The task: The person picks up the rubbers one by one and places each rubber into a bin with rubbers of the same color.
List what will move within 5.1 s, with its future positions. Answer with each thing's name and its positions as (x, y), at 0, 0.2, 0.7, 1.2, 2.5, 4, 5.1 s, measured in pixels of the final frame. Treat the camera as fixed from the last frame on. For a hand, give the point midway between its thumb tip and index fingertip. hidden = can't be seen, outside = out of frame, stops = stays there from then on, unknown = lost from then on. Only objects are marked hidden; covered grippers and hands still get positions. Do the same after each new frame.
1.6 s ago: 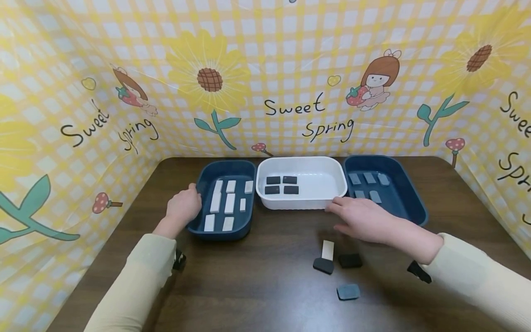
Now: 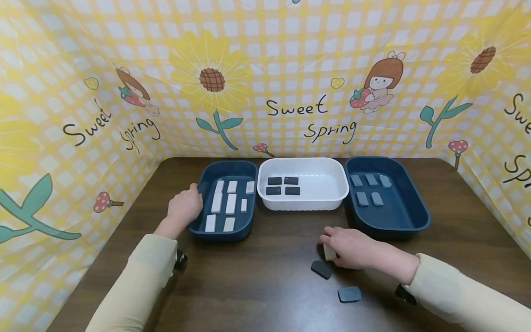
white rubber: (329, 252) (328, 252) (328, 247) (298, 228) (236, 217) (243, 222) (244, 221)
right hand: (317, 252) (317, 252) (315, 246) (285, 228) (225, 215) (230, 211) (288, 218)

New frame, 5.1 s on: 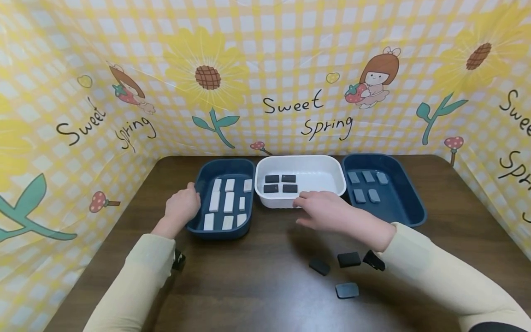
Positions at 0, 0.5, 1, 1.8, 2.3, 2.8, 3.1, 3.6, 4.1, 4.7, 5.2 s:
black rubber: (319, 266) (319, 266) (320, 266) (319, 265) (319, 264) (319, 261) (319, 246) (315, 202) (314, 178) (315, 190) (308, 187)
left hand: (187, 189) (187, 189) (187, 189) (187, 189) (187, 189) (187, 188) (188, 188) (215, 175) (252, 189) (256, 199) (257, 201)
right hand: (286, 216) (305, 252) (307, 267) (305, 264) (305, 265) (306, 262) (308, 247) (303, 206) (303, 181) (306, 189) (299, 187)

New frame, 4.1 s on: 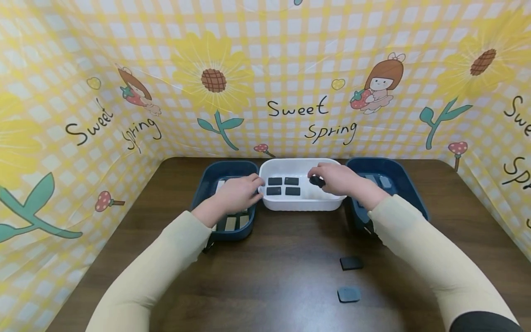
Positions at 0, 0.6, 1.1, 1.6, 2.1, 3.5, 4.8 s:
black rubber: (317, 181) (317, 193) (311, 190) (310, 191) (310, 195) hidden hidden
left hand: (255, 191) (259, 201) stops
right hand: (306, 184) (308, 192) (302, 190) (301, 191) (304, 195) (303, 190) (332, 260)

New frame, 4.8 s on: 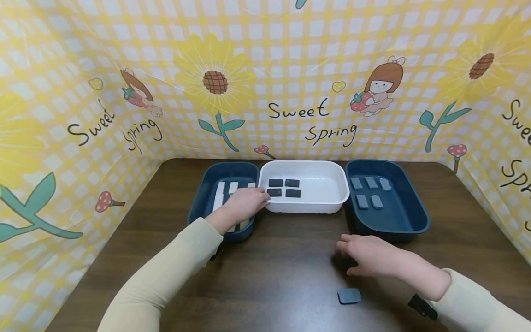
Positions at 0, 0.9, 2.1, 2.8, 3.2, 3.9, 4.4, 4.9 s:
black rubber: (349, 264) (349, 263) (331, 212) (318, 176) (313, 181) (312, 192) stops
right hand: (332, 262) (337, 266) (317, 216) (307, 180) (305, 184) (304, 192) (306, 186) (316, 193)

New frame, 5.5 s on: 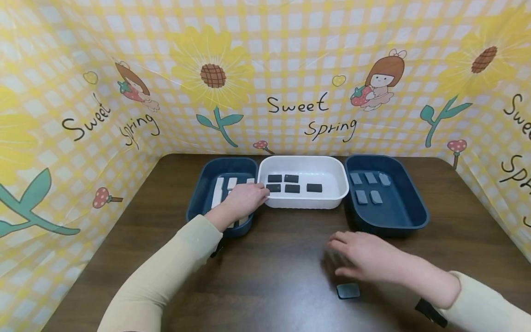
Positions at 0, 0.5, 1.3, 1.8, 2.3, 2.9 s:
blue-grey rubber: (348, 290) (347, 291) (343, 287) (349, 267) (374, 211) (392, 187)
left hand: (260, 199) (259, 199) (259, 199) (259, 200) (282, 193) (330, 198)
right hand: (321, 259) (329, 287) (333, 287) (337, 270) (364, 215) (378, 188)

